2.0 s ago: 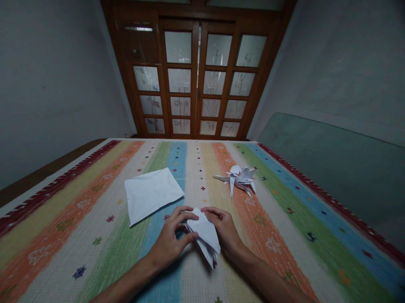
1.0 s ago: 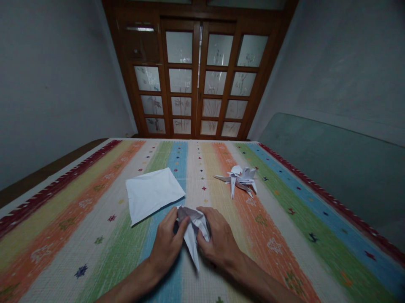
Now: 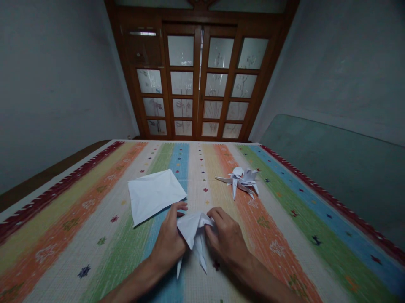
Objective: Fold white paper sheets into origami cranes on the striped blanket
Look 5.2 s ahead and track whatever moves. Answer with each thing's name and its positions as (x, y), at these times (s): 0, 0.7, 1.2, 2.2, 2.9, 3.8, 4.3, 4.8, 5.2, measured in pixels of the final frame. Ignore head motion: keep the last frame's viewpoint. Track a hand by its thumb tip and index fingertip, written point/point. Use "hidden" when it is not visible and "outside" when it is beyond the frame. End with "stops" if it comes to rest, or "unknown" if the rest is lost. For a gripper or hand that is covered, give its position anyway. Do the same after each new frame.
white origami paper: (193, 231) (199, 229) (193, 232) (184, 219) (149, 195) (143, 196) (150, 195) (155, 194) (158, 194)
left hand: (192, 226)/(188, 208) (180, 227)/(186, 216) (175, 211)/(180, 212) (169, 197)/(173, 206) (136, 195)/(144, 176) (146, 198)/(155, 188) (158, 198)/(155, 186) stops
right hand: (211, 225)/(206, 222) (217, 213)/(212, 217) (215, 211)/(209, 214) (209, 219)/(204, 213) (190, 188)/(181, 178) (165, 189)/(159, 185) (164, 185)/(164, 176) (185, 197)/(184, 185) (230, 192)/(229, 189)

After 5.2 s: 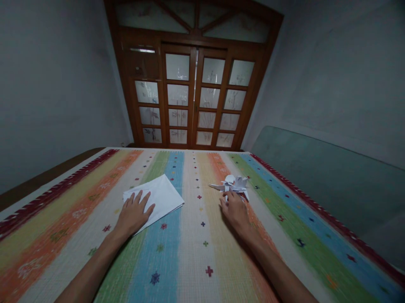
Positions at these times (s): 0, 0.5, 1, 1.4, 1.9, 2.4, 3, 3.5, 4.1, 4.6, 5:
white origami paper: (225, 189) (218, 192) (194, 228) (194, 229) (189, 223) (196, 237) (196, 231) (195, 230) (191, 236) (193, 243) (191, 236)
left hand: (151, 206)/(148, 194) (156, 202)/(158, 193) (183, 232)/(191, 222) (185, 238)/(190, 236) (182, 227)/(182, 218) (184, 236)/(191, 226) (188, 230)/(188, 217) (186, 228)/(174, 205) (184, 231)/(186, 223) (189, 239)/(193, 233) (185, 227)/(190, 227)
right hand: (223, 199)/(222, 196) (226, 197)/(223, 198) (203, 218)/(200, 223) (200, 221)/(199, 210) (188, 238)/(191, 222) (192, 240)/(191, 227) (196, 232)/(189, 227) (198, 229)/(194, 225) (198, 231)/(194, 229) (201, 235)/(190, 232) (202, 225)/(192, 223)

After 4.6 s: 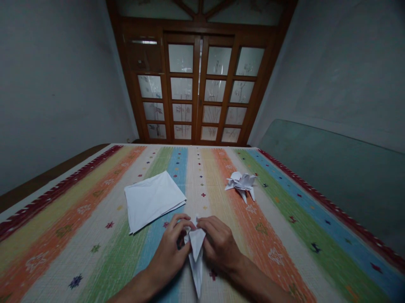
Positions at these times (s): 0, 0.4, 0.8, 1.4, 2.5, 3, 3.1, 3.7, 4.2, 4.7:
white origami paper: (196, 244) (194, 236) (193, 234) (195, 246) (191, 246) (192, 241) (192, 239) (193, 244) (193, 251) (192, 249)
left hand: (192, 239)/(196, 233) (187, 227)/(193, 226) (188, 222)/(190, 225) (184, 237)/(195, 236) (193, 245)/(191, 226) (179, 232)/(184, 226) (178, 233)/(185, 226) (192, 238)/(185, 230) (184, 244)/(178, 235) (185, 238)/(183, 230)
right hand: (204, 235)/(193, 232) (206, 224)/(195, 222) (201, 228)/(197, 229) (202, 242)/(194, 237) (207, 251)/(192, 237) (208, 238)/(199, 218) (205, 236)/(199, 220) (198, 236)/(200, 222) (199, 238)/(203, 233) (207, 230)/(207, 233)

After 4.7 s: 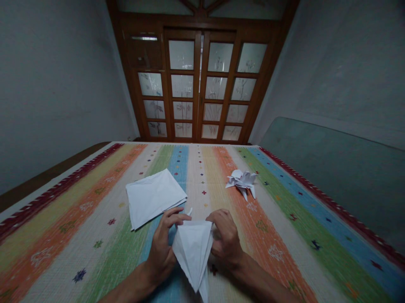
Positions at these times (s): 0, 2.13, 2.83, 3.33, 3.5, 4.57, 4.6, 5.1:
white origami paper: (193, 246) (198, 224) (200, 227) (199, 234) (199, 233) (203, 233) (203, 232) (185, 222)
right hand: (208, 227)/(207, 230) (215, 211)/(214, 217) (214, 207)/(214, 216) (219, 213)/(215, 209) (218, 214)/(209, 207) (213, 212)/(211, 208) (214, 211)/(212, 208) (214, 207)/(212, 202)

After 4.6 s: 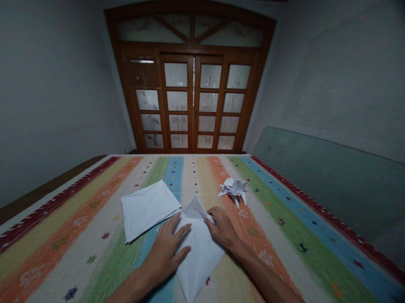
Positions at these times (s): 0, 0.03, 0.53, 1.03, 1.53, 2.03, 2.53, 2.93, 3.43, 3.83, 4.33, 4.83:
white origami paper: (196, 242) (196, 241) (179, 231) (150, 208) (147, 208) (143, 203) stops
white origami paper: (234, 192) (234, 192) (234, 192) (234, 192) (233, 192) (230, 197) (197, 230) (194, 227) (191, 227) (189, 232) (189, 237) (186, 237)
left hand: (185, 247)/(191, 227) (183, 243)/(189, 226) (159, 211)/(165, 209) (138, 194)/(140, 194) (178, 219)/(176, 202) (168, 215)/(171, 202) (197, 235)/(195, 223) (188, 233)/(191, 233) (179, 233)/(184, 230) (190, 241)/(191, 234) (188, 234)/(186, 221) (187, 233)/(183, 230)
right hand: (207, 221)/(205, 217) (208, 220)/(206, 217) (207, 216)/(206, 211) (221, 204)/(217, 204) (238, 198)/(235, 191) (238, 197)/(233, 194) (205, 221)/(203, 226) (203, 222)/(202, 227) (192, 229)/(203, 223) (188, 236)/(194, 226) (193, 228)/(192, 228) (187, 238)/(194, 229)

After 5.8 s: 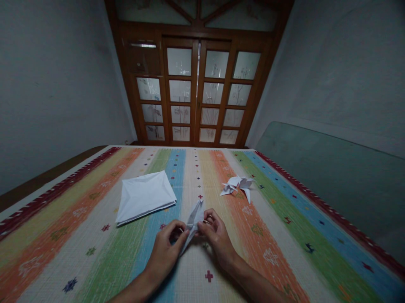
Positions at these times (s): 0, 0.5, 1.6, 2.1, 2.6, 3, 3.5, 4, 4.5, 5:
white origami paper: (193, 226) (189, 227) (191, 242) (191, 238) (192, 234) (191, 234) (190, 231) (191, 237) (190, 228) (189, 232)
left hand: (191, 230)/(189, 235) (191, 233)/(185, 217) (190, 231)/(184, 226) (187, 232)/(184, 218) (188, 234)/(189, 233) (179, 227)/(187, 232) (187, 238)/(189, 227) (186, 229)/(186, 224) (186, 229)/(186, 218) (185, 226)/(185, 220)
right hand: (199, 222)/(205, 222) (193, 234)/(197, 226) (194, 233)/(198, 221) (197, 230)/(195, 223) (198, 229)/(200, 226) (201, 226)/(196, 237) (199, 234)/(196, 234) (197, 226)/(198, 222) (198, 229)/(192, 220) (195, 233)/(187, 222)

